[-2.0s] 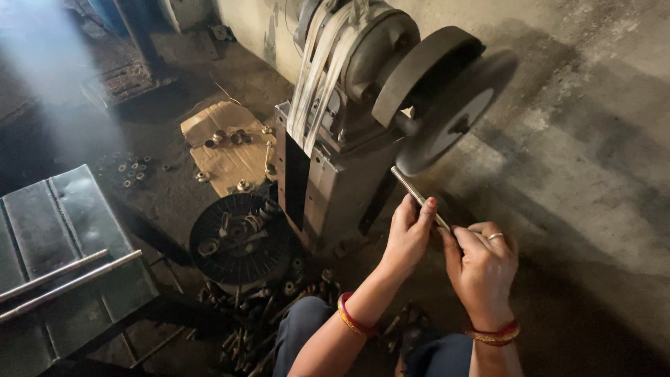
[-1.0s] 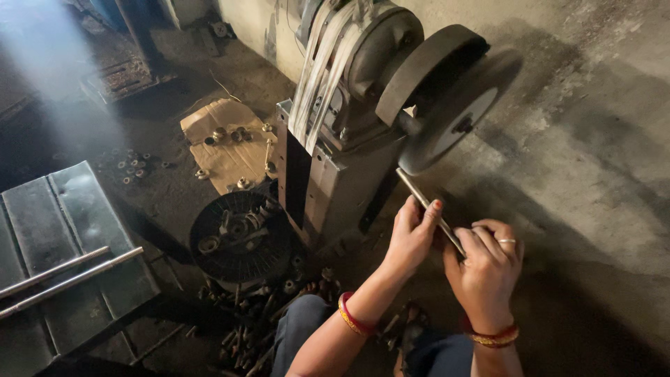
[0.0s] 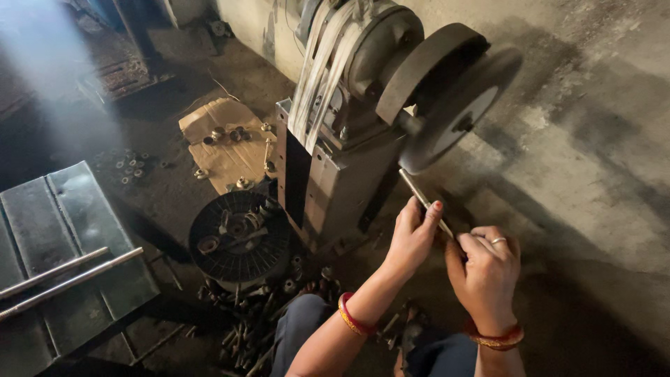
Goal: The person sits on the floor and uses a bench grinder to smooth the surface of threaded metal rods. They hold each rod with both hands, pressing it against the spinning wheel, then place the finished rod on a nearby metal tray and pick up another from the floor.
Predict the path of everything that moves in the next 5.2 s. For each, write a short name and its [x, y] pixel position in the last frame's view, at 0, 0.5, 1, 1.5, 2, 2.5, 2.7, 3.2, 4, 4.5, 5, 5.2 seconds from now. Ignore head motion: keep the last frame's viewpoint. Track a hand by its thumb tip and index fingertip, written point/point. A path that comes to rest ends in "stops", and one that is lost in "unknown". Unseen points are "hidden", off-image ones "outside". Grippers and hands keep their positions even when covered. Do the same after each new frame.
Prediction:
threaded metal rod: [432, 212] [430, 212] [428, 203] [427, 205] [423, 207] [366, 207] stops
left hand: [438, 202]/[437, 207] [435, 198]/[434, 206] [431, 190]/[430, 201] [432, 191]/[432, 197] [430, 200]/[421, 208] [379, 202]/[367, 206] [380, 196]/[366, 203] stops
right hand: [446, 238]/[457, 249] [444, 241]/[454, 236] [445, 232]/[453, 223] [445, 230]/[453, 231] [437, 245]/[441, 237] [345, 237]/[342, 225] [347, 229]/[343, 214] [344, 230]/[348, 206] [344, 234]/[342, 216] [345, 233]/[338, 223] [347, 229]/[339, 221] [348, 231]/[338, 226]

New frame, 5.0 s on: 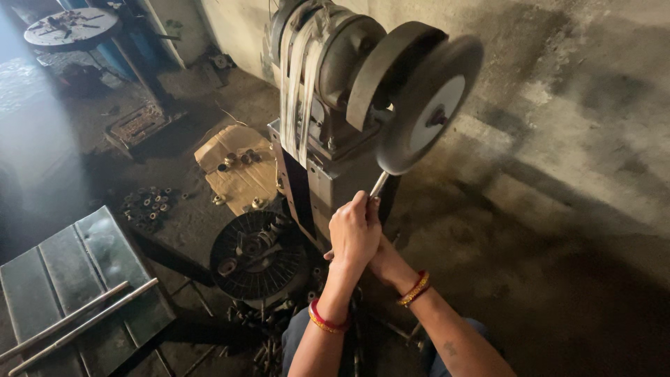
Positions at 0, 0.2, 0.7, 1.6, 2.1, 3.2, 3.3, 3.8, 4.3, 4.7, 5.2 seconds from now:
threaded metal rod: [364, 208] [366, 209] [385, 217] [421, 199] [423, 194] [413, 194] [414, 194] [409, 192] stops
left hand: [375, 199]/[365, 208] [377, 199]/[365, 209] [387, 209]/[385, 211] [410, 200]/[423, 190] [413, 189]/[430, 190] [407, 191]/[421, 195] [410, 192]/[424, 193] [411, 194]/[425, 199] [408, 193]/[426, 198] stops
right hand: [347, 237]/[340, 229] [349, 238]/[339, 235] [375, 239]/[375, 224] [437, 210]/[449, 205] [430, 200]/[441, 201] [418, 201]/[430, 201] [417, 200]/[429, 198] [416, 201]/[428, 203] [420, 207]/[432, 203] [414, 203]/[424, 197] [415, 202]/[427, 197]

